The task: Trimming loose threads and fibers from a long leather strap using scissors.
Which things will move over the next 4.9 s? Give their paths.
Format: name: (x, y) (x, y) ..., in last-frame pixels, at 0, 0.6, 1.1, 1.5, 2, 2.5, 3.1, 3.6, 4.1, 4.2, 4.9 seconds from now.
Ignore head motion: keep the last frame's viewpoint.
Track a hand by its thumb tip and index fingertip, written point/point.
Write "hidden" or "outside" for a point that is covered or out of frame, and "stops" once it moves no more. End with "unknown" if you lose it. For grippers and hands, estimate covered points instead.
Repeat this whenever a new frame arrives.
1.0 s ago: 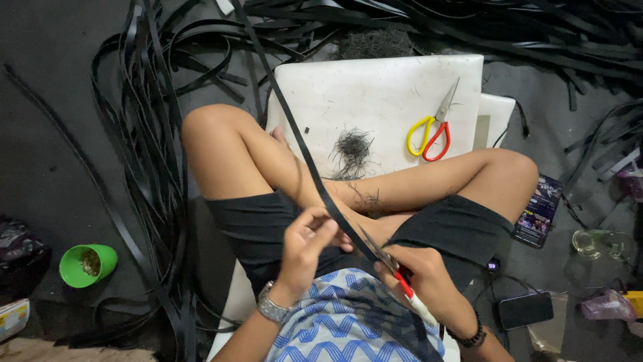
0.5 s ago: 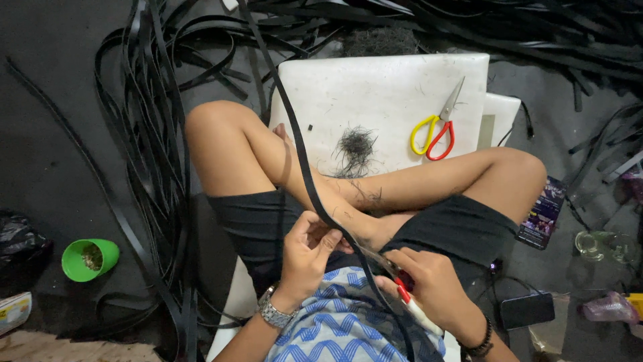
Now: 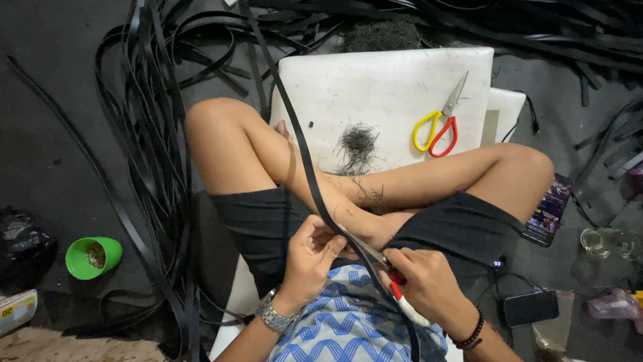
scissors with red and white-wrapped handles: (395, 285) (406, 280) (420, 285) (393, 288) (392, 289) (407, 287) (393, 286) (387, 284) (408, 279) (397, 286) (384, 284)
left hand: (344, 241)/(342, 232) (351, 248)/(349, 239) (337, 229)/(336, 223) (349, 243)/(342, 242) (351, 250)/(346, 249) (352, 252)/(349, 248) (341, 233)/(335, 234) (346, 245)/(341, 244) (348, 247)/(343, 247) (341, 243)/(342, 241) (338, 240)/(335, 234)
right hand: (379, 272)/(387, 265) (378, 269)/(380, 267) (397, 278)/(401, 278) (378, 277)/(383, 267) (378, 278)/(386, 275) (380, 279)/(382, 283) (376, 278)/(378, 264) (372, 273)/(382, 270) (377, 266)/(380, 278) (372, 277)/(376, 282) (368, 273)/(376, 265)

